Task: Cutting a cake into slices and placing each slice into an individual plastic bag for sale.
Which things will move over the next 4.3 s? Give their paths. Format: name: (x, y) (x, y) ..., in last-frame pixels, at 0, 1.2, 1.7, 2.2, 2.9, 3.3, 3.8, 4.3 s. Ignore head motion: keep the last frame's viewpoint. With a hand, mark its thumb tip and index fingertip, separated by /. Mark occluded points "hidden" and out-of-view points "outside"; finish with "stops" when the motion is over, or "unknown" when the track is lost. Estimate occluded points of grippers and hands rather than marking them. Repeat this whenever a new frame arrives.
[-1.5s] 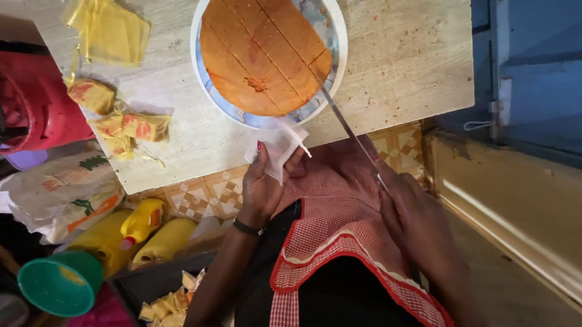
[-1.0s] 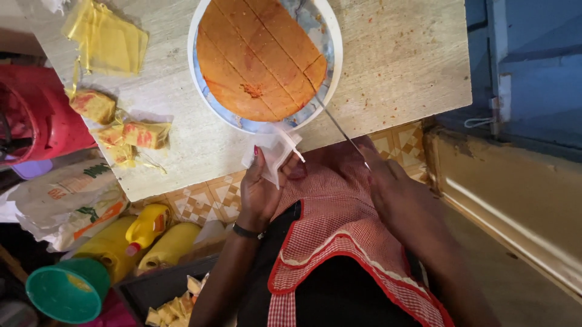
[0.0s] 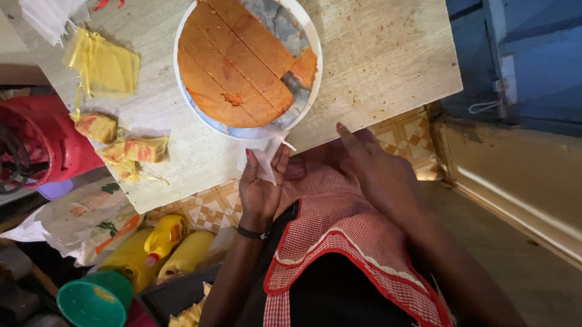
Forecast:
long metal knife: (331, 118) (368, 4) stops
sheer white drawstring bag: (265, 153) (252, 169) (246, 162) (263, 103) (250, 88) (279, 88) (284, 79) (294, 73)
cake slice with red marbling: (305, 68) (303, 74) (337, 65) (364, 47) (341, 111) (365, 81) (356, 74) (370, 71)
left hand: (250, 152)/(263, 137) (243, 175)/(244, 170) (238, 171)/(224, 155) (259, 110)/(244, 97) (231, 71)/(237, 60) (268, 82)/(274, 77) (266, 73)/(272, 60) (270, 64)/(279, 49)
right hand: (362, 164)/(339, 125) (305, 98)/(292, 57) (336, 92)/(345, 33) (380, 99)/(395, 4) (364, 173)/(353, 86) (406, 149)/(376, 51) (396, 131)/(367, 43) (422, 134)/(381, 31)

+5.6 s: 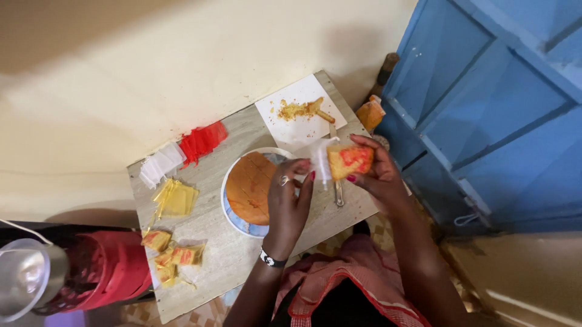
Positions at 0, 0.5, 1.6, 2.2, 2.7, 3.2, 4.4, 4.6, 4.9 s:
sheer white drawstring bag: (316, 159) (330, 156) (329, 156) (318, 157) (319, 152) (312, 144) (327, 67) (330, 75) (326, 89)
cake slice with red marbling: (350, 161) (371, 163) (356, 170) (350, 171) (353, 166) (349, 162) (383, 114) (388, 114) (385, 123)
left hand: (312, 174)/(306, 160) (338, 170)/(333, 156) (328, 176)/(325, 175) (318, 172)/(316, 172) (325, 170)/(324, 172) (327, 165)/(325, 169) (332, 142)/(318, 131) (327, 132)/(330, 123) (340, 130)/(339, 138)
right hand: (350, 179)/(357, 138) (372, 183)/(376, 140) (359, 189)/(363, 145) (354, 189)/(356, 147) (355, 187)/(360, 146) (347, 183)/(357, 142) (373, 135)/(421, 95) (380, 135)/(409, 91) (383, 142)/(407, 96)

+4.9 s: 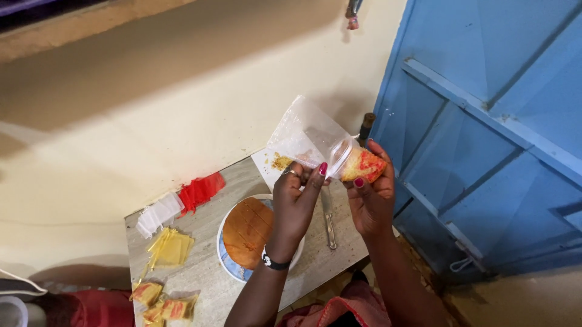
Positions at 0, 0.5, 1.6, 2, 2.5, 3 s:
sheer white drawstring bag: (310, 138) (312, 146) (308, 153) (285, 167) (247, 184) (283, 152)
cake slice with red marbling: (360, 164) (363, 170) (332, 163) (315, 174) (263, 202) (286, 178)
left hand: (322, 168)/(322, 176) (325, 177)/(329, 182) (330, 176)/(315, 190) (297, 201)/(287, 198) (260, 210)/(251, 205) (263, 188)/(261, 188)
right hand: (359, 179)/(376, 144) (363, 185)/(379, 148) (339, 175)/(338, 165) (313, 180)/(314, 174) (273, 192)/(264, 200) (303, 172)/(276, 179)

